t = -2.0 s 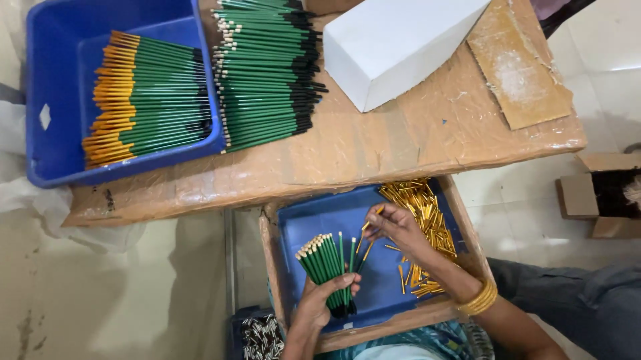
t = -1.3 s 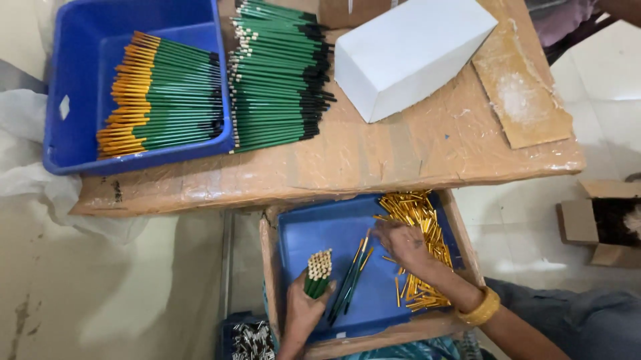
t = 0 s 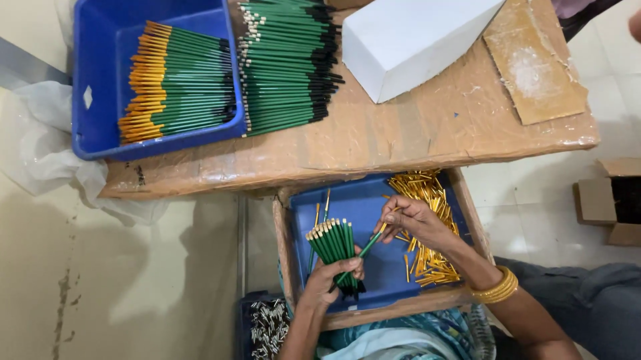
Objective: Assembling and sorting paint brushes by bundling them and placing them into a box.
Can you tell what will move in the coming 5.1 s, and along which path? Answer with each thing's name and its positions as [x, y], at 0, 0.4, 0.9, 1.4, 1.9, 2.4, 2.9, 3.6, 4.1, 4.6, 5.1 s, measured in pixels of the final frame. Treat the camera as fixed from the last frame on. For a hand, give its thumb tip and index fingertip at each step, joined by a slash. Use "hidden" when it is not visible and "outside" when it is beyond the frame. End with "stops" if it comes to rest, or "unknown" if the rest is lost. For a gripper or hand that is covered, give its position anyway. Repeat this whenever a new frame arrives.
bundle of green brush handles: [338, 253] [351, 262] [327, 256] [327, 256] [346, 262] [335, 252] [347, 249] [340, 250] [343, 252] [335, 271] [341, 250]
gold ferrule brush tip: [387, 223] [379, 234] hidden hidden hidden hidden hidden hidden hidden hidden hidden
gold ferrule brush tip: hidden hidden hidden hidden hidden hidden hidden [388, 198] [387, 201] [354, 203] [354, 203]
left hand: [355, 262]/[357, 251] [349, 265]/[350, 242] [349, 266]/[344, 263] [348, 266]/[342, 260] [362, 280]/[358, 273] [353, 256]/[352, 249] [366, 253]/[359, 244] [359, 257]/[357, 249] [360, 259]/[361, 251] [352, 279]/[343, 267] [358, 256]/[355, 249]
right hand: [389, 214]/[386, 218] [380, 224]/[376, 218] [381, 219]/[384, 215] [423, 265]/[420, 253] [393, 208]/[395, 202] [381, 211]/[378, 211] [379, 223]/[378, 226] [391, 209]/[386, 212] [392, 213]/[386, 218] [394, 219]/[392, 213] [388, 208]/[387, 207]

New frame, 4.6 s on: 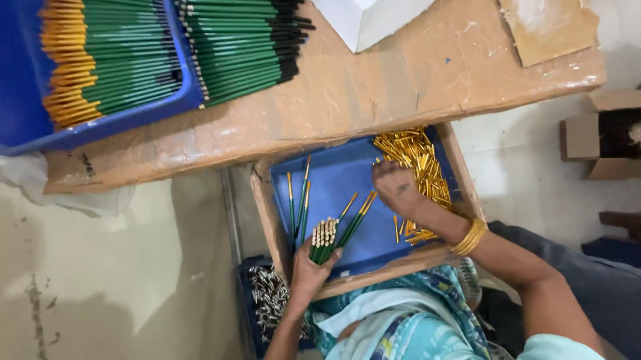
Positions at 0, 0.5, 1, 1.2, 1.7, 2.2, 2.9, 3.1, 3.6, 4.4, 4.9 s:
bundle of green brush handles: [322, 244] [327, 223] [331, 223] [344, 239] [314, 231] [327, 227] [318, 229] [323, 229] [329, 225] [314, 241] [322, 230]
gold ferrule brush tip: hidden [381, 174] [377, 187] [365, 206] hidden hidden hidden hidden hidden hidden hidden
left hand: [340, 251]/[330, 239] [346, 229]/[343, 222] [358, 231]/[348, 220] [338, 247]/[337, 225] [337, 235]/[329, 224] [351, 234]/[349, 226] [339, 240]/[334, 238] [346, 234]/[340, 223] [349, 231]/[351, 224] [336, 249]/[329, 240] [342, 235]/[341, 226]
right hand: [385, 184]/[382, 177] [379, 175]/[377, 173] [373, 187]/[375, 192] [375, 195]/[372, 202] [368, 169]/[370, 167] [369, 195]/[369, 198] [378, 151]/[380, 147] [383, 155]/[386, 147] [385, 178]/[379, 181] [364, 192]/[353, 182] [371, 186]/[368, 190]

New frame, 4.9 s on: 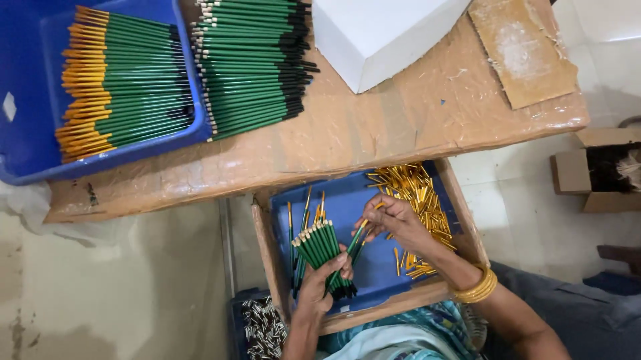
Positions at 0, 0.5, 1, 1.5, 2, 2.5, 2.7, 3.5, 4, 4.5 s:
bundle of green brush handles: [324, 253] [324, 269] [325, 250] [332, 268] [327, 252] [346, 265] [325, 268] [330, 249] [319, 264] [328, 256]
gold ferrule brush tip: [372, 215] [345, 219] hidden hidden hidden hidden hidden hidden hidden hidden
gold ferrule brush tip: hidden hidden [373, 210] [352, 225] hidden hidden hidden hidden hidden hidden
gold ferrule brush tip: hidden hidden hidden hidden [373, 206] [359, 229] [354, 224] hidden hidden hidden
gold ferrule brush tip: hidden hidden hidden hidden hidden hidden hidden [370, 224] [357, 232] hidden
left hand: [343, 258]/[343, 249] [340, 276]/[327, 269] [346, 255]/[346, 247] [347, 271]/[331, 259] [346, 258]/[346, 247] [345, 272]/[337, 252] [340, 277]/[330, 274] [356, 255]/[350, 250] [336, 272]/[326, 269] [347, 260]/[347, 252]
right hand: [371, 209]/[367, 213] [375, 194]/[375, 188] [374, 207]/[369, 211] [373, 196]/[373, 189] [372, 203]/[369, 206] [361, 217]/[363, 225] [375, 185]/[376, 178] [371, 221]/[368, 223] [381, 221]/[372, 207] [372, 219]/[368, 223]

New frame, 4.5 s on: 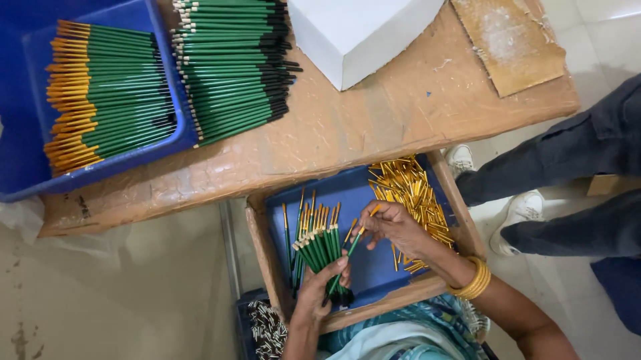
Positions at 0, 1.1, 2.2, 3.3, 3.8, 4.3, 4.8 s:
bundle of green brush handles: [324, 257] [317, 257] [312, 256] [309, 263] [329, 254] [334, 256] [347, 273]
gold ferrule brush tip: hidden hidden [357, 211] [374, 237] hidden hidden hidden
gold ferrule brush tip: hidden hidden hidden hidden [379, 208] [384, 217] [372, 235]
left hand: [344, 260]/[344, 253] [337, 259]/[337, 251] [332, 257]/[333, 248] [329, 268]/[326, 263] [351, 252]/[351, 245] [354, 261]/[355, 251] [344, 282]/[339, 259]
right hand: [367, 219]/[363, 223] [366, 205]/[363, 207] [362, 200]/[358, 204] [370, 183]/[374, 184] [379, 206]/[375, 210] [384, 214]/[382, 218] [374, 228]/[373, 232]

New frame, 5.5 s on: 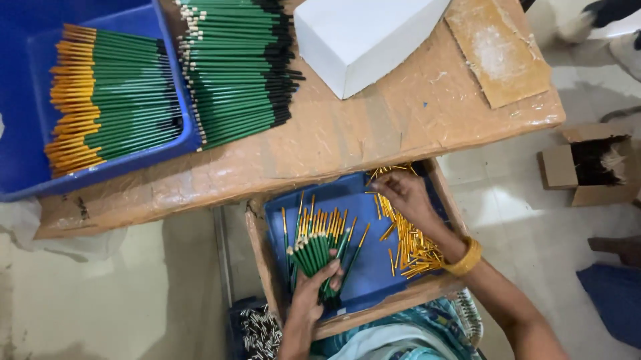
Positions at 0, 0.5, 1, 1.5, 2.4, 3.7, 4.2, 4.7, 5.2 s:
bundle of green brush handles: [314, 262] [323, 262] [310, 276] [314, 259] [310, 271] [305, 273] [312, 263] [328, 277] [324, 268]
gold ferrule brush tip: [375, 191] [370, 218] hidden hidden hidden hidden hidden hidden hidden
left hand: [335, 265]/[333, 253] [341, 264]/[344, 255] [329, 277]/[324, 276] [334, 261]/[335, 252] [324, 276]/[321, 268] [322, 277]/[320, 271] [331, 262]/[333, 254] [322, 287]/[319, 262] [326, 281]/[318, 267]
right hand: [378, 188]/[380, 182] [371, 214]/[369, 218] [367, 205]/[369, 195] [365, 210]/[363, 206] [372, 191]/[365, 180] [369, 189]/[362, 180] [359, 213]/[355, 219] [348, 248]/[352, 243] [370, 197]/[367, 192]

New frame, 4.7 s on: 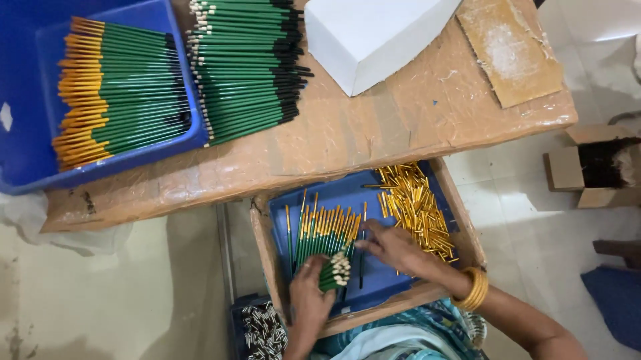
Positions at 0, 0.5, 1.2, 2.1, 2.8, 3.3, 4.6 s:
bundle of green brush handles: [335, 273] [329, 263] [319, 261] [331, 273] [302, 264] [309, 254] [306, 259]
gold ferrule brush tip: hidden hidden [367, 218] [364, 227] [346, 208] [346, 208] hidden
left hand: [329, 283]/[326, 258] [332, 277]/[324, 263] [340, 259]/[341, 254] [335, 275]/[330, 260] [316, 269]/[318, 265] [329, 254]/[331, 244] [330, 262]/[330, 258]
right hand: [355, 245]/[359, 240] [379, 194]/[376, 188] [370, 210]/[368, 217] [371, 212]/[369, 201] [384, 174]/[379, 167] [370, 187]/[371, 182] [367, 188]/[369, 179]

